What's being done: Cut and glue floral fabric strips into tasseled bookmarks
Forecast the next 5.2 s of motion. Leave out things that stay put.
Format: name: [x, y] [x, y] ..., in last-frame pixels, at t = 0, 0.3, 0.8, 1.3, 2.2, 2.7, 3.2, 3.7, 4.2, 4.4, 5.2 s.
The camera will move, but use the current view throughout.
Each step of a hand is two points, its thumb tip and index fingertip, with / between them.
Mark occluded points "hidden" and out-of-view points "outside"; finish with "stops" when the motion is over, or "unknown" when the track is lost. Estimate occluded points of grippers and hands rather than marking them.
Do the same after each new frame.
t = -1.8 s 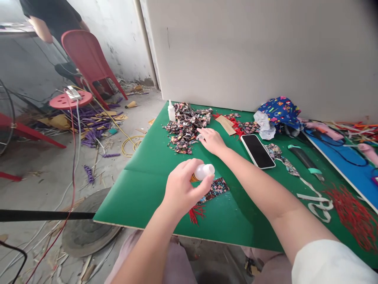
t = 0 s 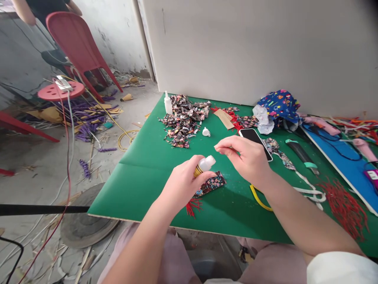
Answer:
small glue bottle with yellow label: [204, 166] [203, 167] [209, 168] [206, 167] [207, 158] [203, 149] stops
small white glue bottle: [168, 106] [168, 106] [168, 106] [168, 106] [168, 106] [168, 106] [168, 106] [174, 97] [198, 124] [205, 131] [208, 131]
white nozzle cap: [167, 97] [167, 97] [167, 97] [167, 97] [167, 97] [167, 97] [167, 97] [177, 89] [207, 122] [212, 132] [216, 127]
left hand: [214, 173]/[207, 163] [214, 174]/[207, 163] [215, 175]/[208, 161] [212, 170]/[205, 159] [217, 163]/[212, 152] [212, 156]/[208, 144] [166, 106]/[161, 104] [180, 101]/[175, 95] [196, 125]/[195, 122] [199, 126]/[199, 129] [216, 136]/[210, 132]
right hand: [220, 150]/[216, 152] [217, 164]/[211, 160] [219, 156]/[214, 158] [220, 165]/[212, 163] [229, 149]/[231, 140] [236, 131]/[233, 136] [235, 131]/[236, 137] [242, 123]/[242, 134] [231, 130]/[233, 128] [213, 132]/[213, 134] [217, 130]/[210, 125]

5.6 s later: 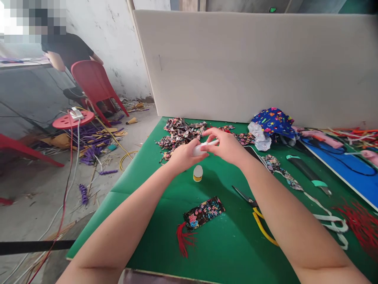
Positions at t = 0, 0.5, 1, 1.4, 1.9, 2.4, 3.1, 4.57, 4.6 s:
small glue bottle with yellow label: [198, 174] [198, 174] [198, 174] [198, 174] [198, 174] [198, 178] [201, 179] [202, 198] [202, 199]
small white glue bottle: [197, 151] [194, 148] [198, 152] [197, 156] [196, 160] stops
white nozzle cap: [206, 147] [222, 135] [222, 148] [204, 164] [200, 169] [208, 172] [207, 174] [217, 198] [218, 199]
left hand: [207, 155]/[200, 150] [204, 154]/[199, 155] [205, 160]/[201, 155] [200, 165]/[202, 149] [202, 182]/[200, 174] [204, 181]/[205, 188] [203, 183]/[197, 178] [209, 207]/[207, 206] [209, 208]/[208, 207]
right hand: [202, 148]/[201, 137] [220, 140]/[217, 132] [228, 149]/[222, 141] [206, 167]/[199, 164] [204, 168]/[195, 171] [213, 175]/[207, 168] [207, 171]/[209, 172] [215, 206]/[225, 199] [215, 208]/[226, 201]

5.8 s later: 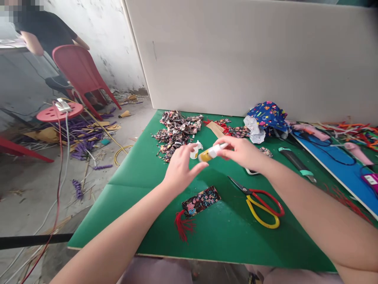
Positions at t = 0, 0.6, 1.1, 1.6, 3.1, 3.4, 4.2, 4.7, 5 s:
small glue bottle with yellow label: [207, 155] [211, 144] hidden hidden [211, 143] stops
small white glue bottle: [194, 152] [183, 143] [174, 140] [182, 148] [189, 156] [192, 158] [195, 166] [201, 162] [157, 135]
white nozzle cap: [200, 146] [200, 146] [190, 144] [186, 130] [198, 148] [203, 154] [204, 164] [209, 165] [152, 127]
white nozzle cap: [217, 148] [213, 136] stops
left hand: [205, 162]/[198, 146] [190, 146]/[187, 146] [182, 143]/[179, 141] [189, 150]/[186, 151] [195, 159]/[195, 159] [197, 164]/[198, 156] [202, 171]/[200, 163] [200, 162]/[206, 157] [167, 138]/[163, 137]
right hand: [217, 152]/[214, 149] [210, 132]/[206, 127] [185, 135]/[188, 137] [189, 124]/[193, 123] [199, 156]/[194, 144] [200, 147]/[204, 156] [201, 164]/[208, 168] [206, 157]/[212, 173] [240, 152]/[241, 165]

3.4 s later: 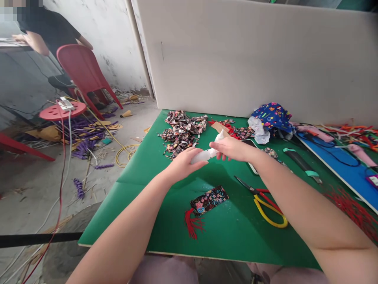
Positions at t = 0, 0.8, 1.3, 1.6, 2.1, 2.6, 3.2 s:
small white glue bottle: [201, 157] [204, 164] [211, 161] [166, 134] [201, 126] [213, 132] [213, 132]
white nozzle cap: [213, 152] [214, 163] [219, 164] [163, 125] [201, 118] [214, 125] [214, 125]
left hand: [207, 162]/[206, 155] [210, 169]/[208, 162] [209, 160]/[215, 156] [176, 137]/[171, 136] [205, 128]/[201, 125] [209, 137]/[205, 124] [221, 201]/[216, 193]
right hand: [210, 146]/[213, 155] [211, 162]/[217, 167] [215, 156]/[221, 172] [250, 151]/[252, 164] [286, 179]/[280, 178] [292, 177]/[284, 177] [272, 182]/[266, 184]

